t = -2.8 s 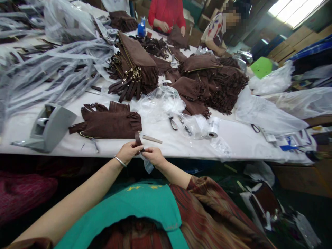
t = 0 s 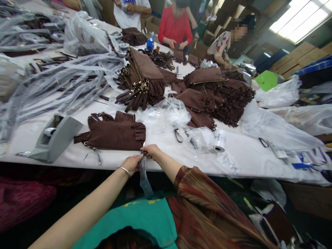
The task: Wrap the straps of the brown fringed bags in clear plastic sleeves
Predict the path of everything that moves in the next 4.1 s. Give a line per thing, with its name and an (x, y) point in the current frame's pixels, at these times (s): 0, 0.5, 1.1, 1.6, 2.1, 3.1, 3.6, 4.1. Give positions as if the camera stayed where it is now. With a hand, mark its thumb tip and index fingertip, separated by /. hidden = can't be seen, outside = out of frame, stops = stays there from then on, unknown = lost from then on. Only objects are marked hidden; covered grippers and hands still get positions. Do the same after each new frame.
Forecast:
long clear plastic sleeve: (144, 177) (144, 174) (138, 175) (140, 168) (139, 171) (147, 172) (137, 178) (138, 176)
left hand: (146, 155)/(144, 159) (143, 154)/(146, 161) (144, 149)/(144, 154) (140, 148)/(142, 151) (144, 146)/(143, 147) (143, 149)/(142, 147) (147, 156)/(144, 159) (145, 152)/(145, 157)

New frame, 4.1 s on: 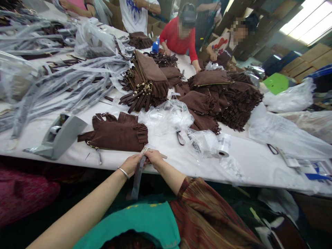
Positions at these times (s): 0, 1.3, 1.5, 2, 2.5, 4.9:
long clear plastic sleeve: (137, 178) (139, 161) (138, 161) (138, 161) (131, 181) hidden
left hand: (146, 153)/(145, 159) (140, 159)/(139, 162) (139, 159)/(139, 162) (138, 158)/(138, 162) (141, 154)/(140, 159) unknown
right hand: (144, 152)/(147, 156) (140, 158)/(140, 158) (140, 157)/(137, 155) (140, 156)/(140, 156) (140, 156)/(139, 156) (8, 155)/(10, 156)

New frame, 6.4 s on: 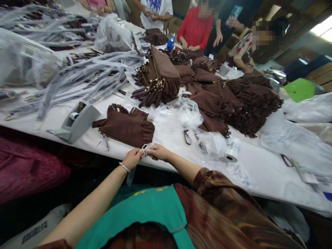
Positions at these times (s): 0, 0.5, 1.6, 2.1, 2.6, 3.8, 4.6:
long clear plastic sleeve: (131, 174) (132, 177) (138, 174) (142, 176) hidden (134, 181) (136, 179)
right hand: (146, 152)/(148, 156) (143, 152)/(147, 155) (145, 152)/(147, 155) (144, 156)/(144, 157) (143, 158)/(146, 161) (140, 155)/(140, 156) unknown

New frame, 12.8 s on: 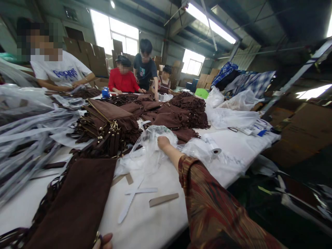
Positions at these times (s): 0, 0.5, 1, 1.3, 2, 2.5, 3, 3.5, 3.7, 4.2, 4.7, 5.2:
brown fringed bag with wrist strap: hidden hidden hidden (64, 234) outside outside outside outside outside outside outside outside
small clear plastic sleeve: hidden (158, 139) (161, 136) (121, 229) outside outside outside outside outside outside outside outside
right hand: (160, 142)/(159, 142) (160, 140)/(160, 140) (162, 139)/(160, 139) (124, 222)/(124, 224) (103, 246)/(108, 248) outside outside outside outside outside outside outside

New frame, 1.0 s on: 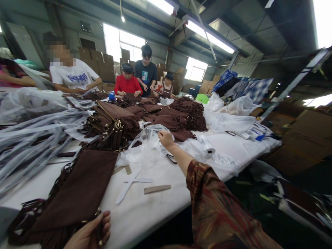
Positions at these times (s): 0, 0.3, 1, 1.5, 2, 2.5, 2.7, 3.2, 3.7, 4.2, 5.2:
brown fringed bag with wrist strap: hidden (80, 191) (71, 200) (69, 197) (70, 200) (73, 199) (71, 201) stops
small clear plastic sleeve: (158, 134) (118, 203) (103, 218) (104, 236) (104, 246) (106, 246) (104, 248) (96, 248) outside (96, 244) (94, 241)
right hand: (158, 136)/(157, 137) (121, 198)/(121, 200) (103, 214)/(107, 218) (104, 235)/(110, 235) (105, 244)/(112, 244) (107, 246)/(113, 246) (106, 248)/(112, 247) outside/(105, 248) outside (96, 246)/(104, 247) (95, 245)/(97, 244)

